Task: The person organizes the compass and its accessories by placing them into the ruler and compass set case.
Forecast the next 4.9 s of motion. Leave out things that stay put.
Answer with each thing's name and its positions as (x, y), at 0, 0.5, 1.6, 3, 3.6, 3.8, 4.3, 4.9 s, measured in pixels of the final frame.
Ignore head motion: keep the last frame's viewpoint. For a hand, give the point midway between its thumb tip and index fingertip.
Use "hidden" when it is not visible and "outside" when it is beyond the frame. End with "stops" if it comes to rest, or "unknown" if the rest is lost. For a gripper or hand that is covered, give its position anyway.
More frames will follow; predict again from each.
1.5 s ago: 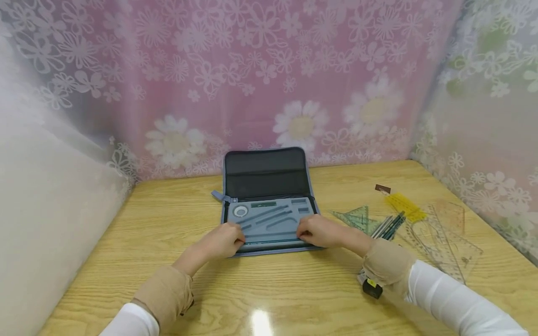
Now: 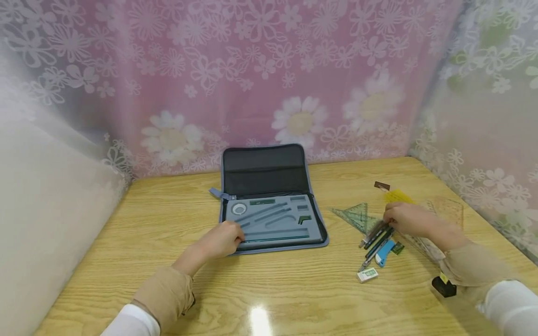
green pencil: (381, 232) (375, 232) (293, 214) (272, 237) stops
right hand: (391, 226) (385, 228) (315, 212) (298, 235) (300, 234) (306, 228) (376, 215) (400, 228)

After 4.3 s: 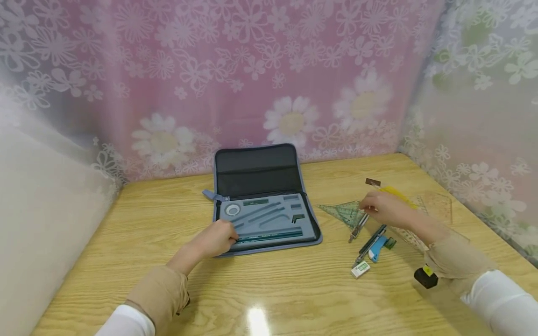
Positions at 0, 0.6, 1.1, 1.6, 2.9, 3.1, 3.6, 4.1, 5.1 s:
green pencil: (375, 237) (376, 234) (367, 216) (302, 218) (263, 233) stops
right hand: (367, 212) (390, 223) (376, 214) (331, 214) (290, 231) (291, 232) (296, 229) (300, 231) (361, 225)

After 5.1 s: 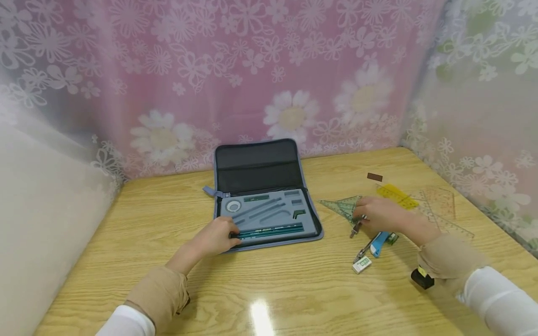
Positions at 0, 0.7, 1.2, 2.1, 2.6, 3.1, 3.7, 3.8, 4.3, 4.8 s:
silver metal divider: (360, 223) (354, 229) (346, 185) (253, 196) (253, 203) (255, 213) (256, 212) (258, 212) stops
left hand: (248, 240) (248, 240) (247, 239) (241, 218) (249, 219) (249, 220) stops
right hand: (363, 221) (361, 227) (352, 190) (276, 184) (271, 195) (279, 208) (281, 206) (281, 206) (315, 200) unknown

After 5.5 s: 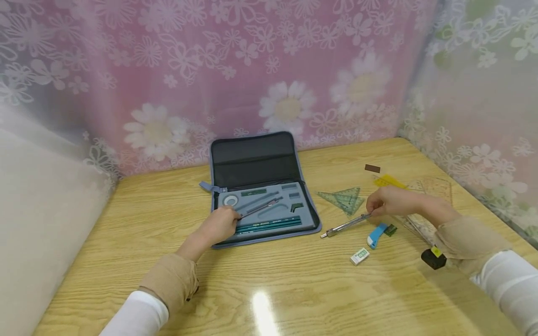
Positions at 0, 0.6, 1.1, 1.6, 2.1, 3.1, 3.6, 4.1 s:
silver metal compass: (346, 225) (327, 207) (304, 187) (268, 185) (238, 188) (243, 208) (247, 206) (247, 206)
left hand: (245, 219) (244, 218) (245, 218) (242, 219) (236, 214) (238, 215) (240, 212) (233, 213)
right hand: (374, 214) (336, 186) (308, 171) (264, 177) (249, 192) (255, 205) (265, 199) (267, 199)

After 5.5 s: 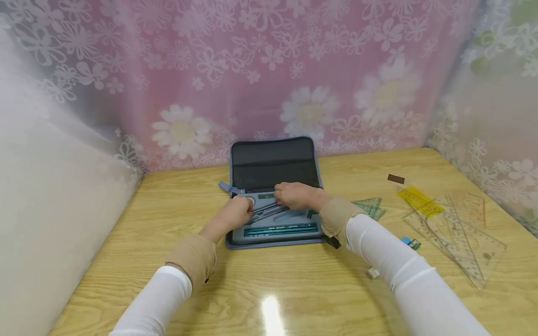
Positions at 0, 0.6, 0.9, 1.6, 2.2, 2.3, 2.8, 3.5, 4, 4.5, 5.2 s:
right hand: (284, 203) (284, 203) (286, 203) (285, 200) (284, 203) (283, 202) (283, 202) (285, 202) (287, 204) (310, 196) (392, 241)

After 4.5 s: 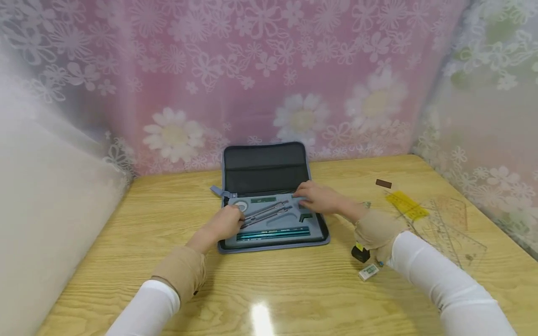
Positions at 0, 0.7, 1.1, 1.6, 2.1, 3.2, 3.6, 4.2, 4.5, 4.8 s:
blue utility knife: (390, 243) (390, 243) (377, 248) (346, 206) (316, 204) (279, 218) stops
right hand: (303, 200) (382, 243) (376, 250) (348, 207) (320, 200) (288, 214) (291, 213) (332, 231) (363, 262) (370, 272)

